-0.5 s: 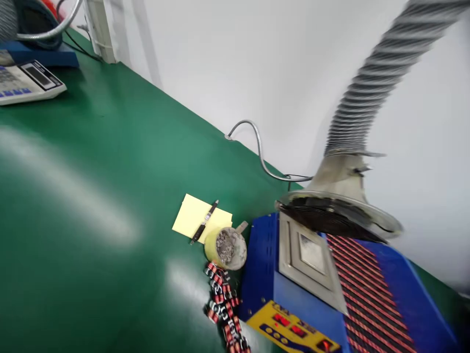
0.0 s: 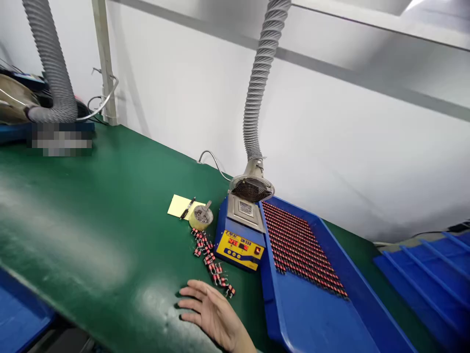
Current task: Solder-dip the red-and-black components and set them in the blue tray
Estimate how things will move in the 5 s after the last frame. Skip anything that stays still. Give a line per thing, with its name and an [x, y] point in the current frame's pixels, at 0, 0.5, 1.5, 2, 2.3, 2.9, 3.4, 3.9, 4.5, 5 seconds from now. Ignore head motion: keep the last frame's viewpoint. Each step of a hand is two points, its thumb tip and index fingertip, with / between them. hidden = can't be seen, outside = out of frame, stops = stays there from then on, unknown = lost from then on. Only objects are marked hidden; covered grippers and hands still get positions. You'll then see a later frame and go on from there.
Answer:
small bunch of red-and-black components: hidden hidden [215, 242] [271, 247] [259, 248] [270, 239] [271, 259] [269, 254] [254, 244] [252, 243]
right hand: [203, 289]/[189, 285] [209, 308]/[196, 299] [229, 260]/[225, 275] [283, 250]/[273, 240] [262, 243]/[261, 241] [275, 246]/[272, 238] [293, 252]/[282, 267] [286, 255]/[274, 257] [275, 248]/[274, 251] [273, 247]/[275, 254]

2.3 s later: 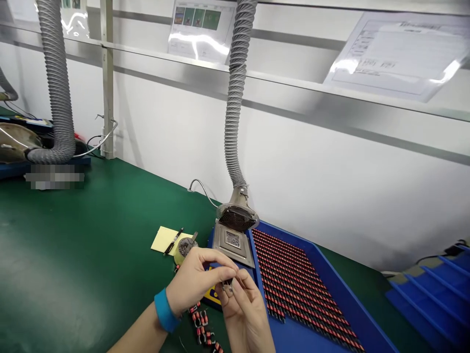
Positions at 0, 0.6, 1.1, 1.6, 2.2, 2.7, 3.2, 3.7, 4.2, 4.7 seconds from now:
small bunch of red-and-black components: [228, 284] [239, 274] [240, 297] [235, 291] [223, 280] [221, 279] [219, 276] [220, 278] [221, 281] [223, 290]
left hand: [241, 269]/[240, 274] [245, 282]/[248, 255] [251, 322]/[256, 277] [250, 313]/[255, 274] [242, 280]/[241, 289] [241, 278]/[239, 291] [240, 274]/[238, 288] [240, 276]/[238, 291] [240, 284]/[238, 297] [239, 284]/[239, 302]
right hand: [232, 278]/[233, 276] [244, 281]/[244, 272] [258, 287]/[251, 306] [251, 291]/[243, 294] [245, 283]/[243, 287] [243, 282]/[244, 291] [245, 286]/[246, 276] [252, 291]/[249, 276] [248, 295]/[247, 284] [265, 284]/[256, 308]

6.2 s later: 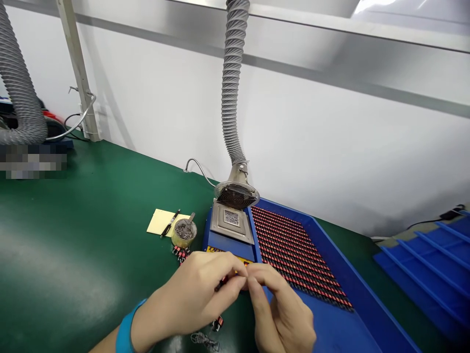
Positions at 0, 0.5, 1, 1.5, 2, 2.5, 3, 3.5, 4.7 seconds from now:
small bunch of red-and-black components: [222, 281] [219, 279] [216, 277] [218, 279] [218, 279] [221, 281] [220, 274] [227, 260] [229, 261]
left hand: [241, 274]/[244, 287] [239, 274]/[242, 287] [239, 271]/[238, 286] [239, 273]/[240, 287] [241, 273]/[242, 285] [245, 274]/[244, 289] [245, 272]/[243, 285] [245, 266]/[251, 253] [224, 240]/[226, 244]
right hand: [250, 276]/[243, 285] [248, 281]/[244, 278] [245, 281]/[244, 275] [247, 281]/[250, 275] [249, 284]/[251, 277] [258, 282]/[252, 288] [293, 275]/[286, 284] [238, 263]/[235, 251] [238, 263]/[236, 255]

